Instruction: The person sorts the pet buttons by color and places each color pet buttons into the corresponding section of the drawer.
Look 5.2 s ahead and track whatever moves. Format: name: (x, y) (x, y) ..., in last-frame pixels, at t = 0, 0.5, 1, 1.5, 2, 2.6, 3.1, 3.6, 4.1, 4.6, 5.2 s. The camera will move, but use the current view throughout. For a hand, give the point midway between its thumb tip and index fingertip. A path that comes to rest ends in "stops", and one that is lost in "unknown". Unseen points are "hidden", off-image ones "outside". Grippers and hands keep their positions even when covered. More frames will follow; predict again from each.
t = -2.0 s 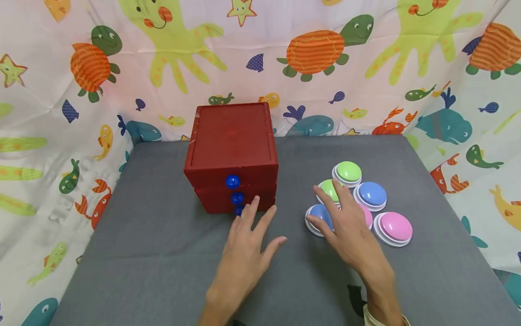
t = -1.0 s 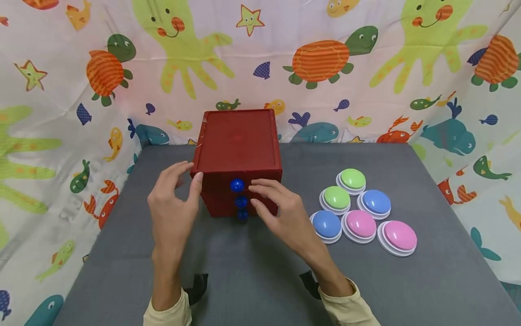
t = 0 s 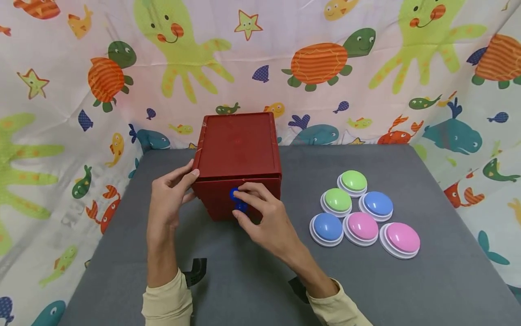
red drawer with blue knob: (238, 187) (234, 199) (235, 206) stops
green pet button with white base: (336, 201) (336, 201) (336, 201) (336, 201) (336, 201) (334, 200) (332, 201) (330, 201) (333, 196) (335, 187) (309, 177)
right hand: (236, 205) (233, 227) (232, 238) (248, 236) (316, 202) (336, 198) (328, 202) (327, 201) (331, 196) (331, 186) (307, 175)

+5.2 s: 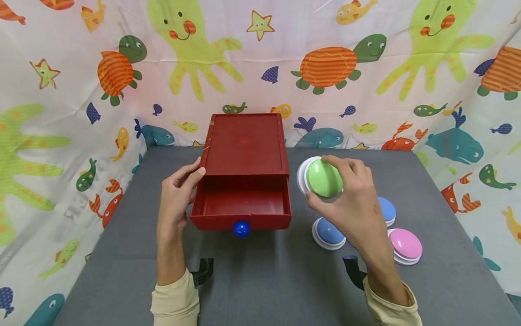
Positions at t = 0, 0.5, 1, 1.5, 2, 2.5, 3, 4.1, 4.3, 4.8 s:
green pet button with white base: (321, 179) (258, 183) (223, 191) (215, 196) (213, 206) (216, 210) (219, 210) stops
right hand: (317, 178) (255, 184) (219, 193) (212, 196) (211, 207) (214, 209) (216, 206) (333, 172) (344, 176) (348, 180)

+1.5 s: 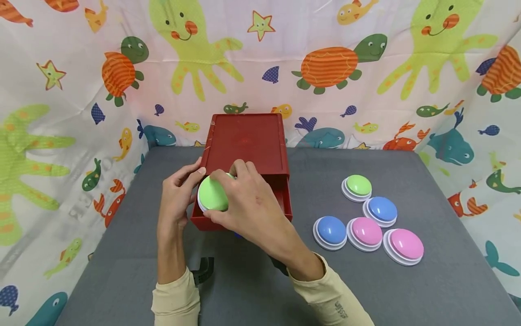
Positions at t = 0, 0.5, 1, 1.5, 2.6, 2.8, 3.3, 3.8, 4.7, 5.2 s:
green pet button with white base: (216, 196) (214, 206) (217, 209) (220, 209) stops
green pet button with white base: (357, 187) (357, 187) (357, 187) (357, 187) (357, 187) (357, 187) (355, 186) (355, 185) (354, 181) (356, 168)
right hand: (213, 195) (211, 207) (214, 209) (217, 206) (333, 172) (345, 176) (349, 180) (351, 186) (348, 180) (351, 166)

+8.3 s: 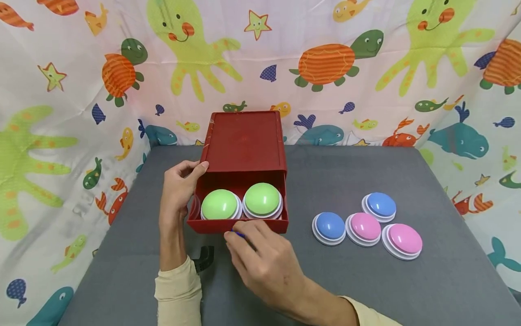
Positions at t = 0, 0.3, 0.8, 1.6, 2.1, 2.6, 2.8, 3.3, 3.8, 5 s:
red drawer with blue knob: (240, 218) (241, 214) (241, 210) (240, 176) (232, 179) (243, 180) stops
red drawer with blue knob: hidden hidden hidden (233, 198) (233, 198) (233, 198) (233, 198) (241, 197) (245, 202) (244, 218)
right hand: (229, 238) (228, 246) (228, 237) (236, 191) (237, 192) (247, 207) (248, 211) (244, 212) (242, 225) (241, 259)

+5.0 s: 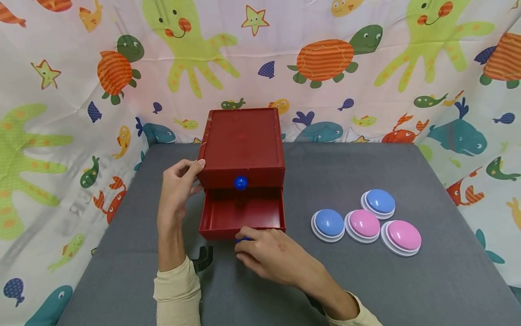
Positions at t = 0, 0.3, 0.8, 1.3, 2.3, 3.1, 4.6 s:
red drawer with blue knob: (242, 216) (240, 218) (244, 229) stops
blue pet button with white base: (328, 224) (328, 224) (328, 224) (326, 225) (324, 225) (279, 211) (225, 217)
right hand: (239, 258) (241, 259) (289, 206) (312, 222) (315, 221) (276, 209) (226, 215)

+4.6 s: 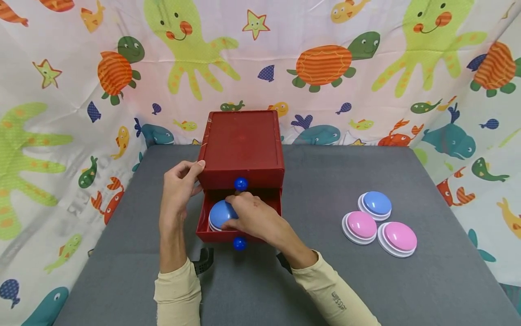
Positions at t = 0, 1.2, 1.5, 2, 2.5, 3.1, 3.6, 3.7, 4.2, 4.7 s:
blue pet button with white base: (375, 205) (375, 205) (375, 205) (371, 202) (370, 205) (370, 205) (375, 198) (375, 196) (362, 202) (327, 213)
right hand: (225, 214) (267, 205) (307, 192) (363, 196) (369, 208) (367, 206) (370, 198) (370, 198) (354, 202) (320, 210)

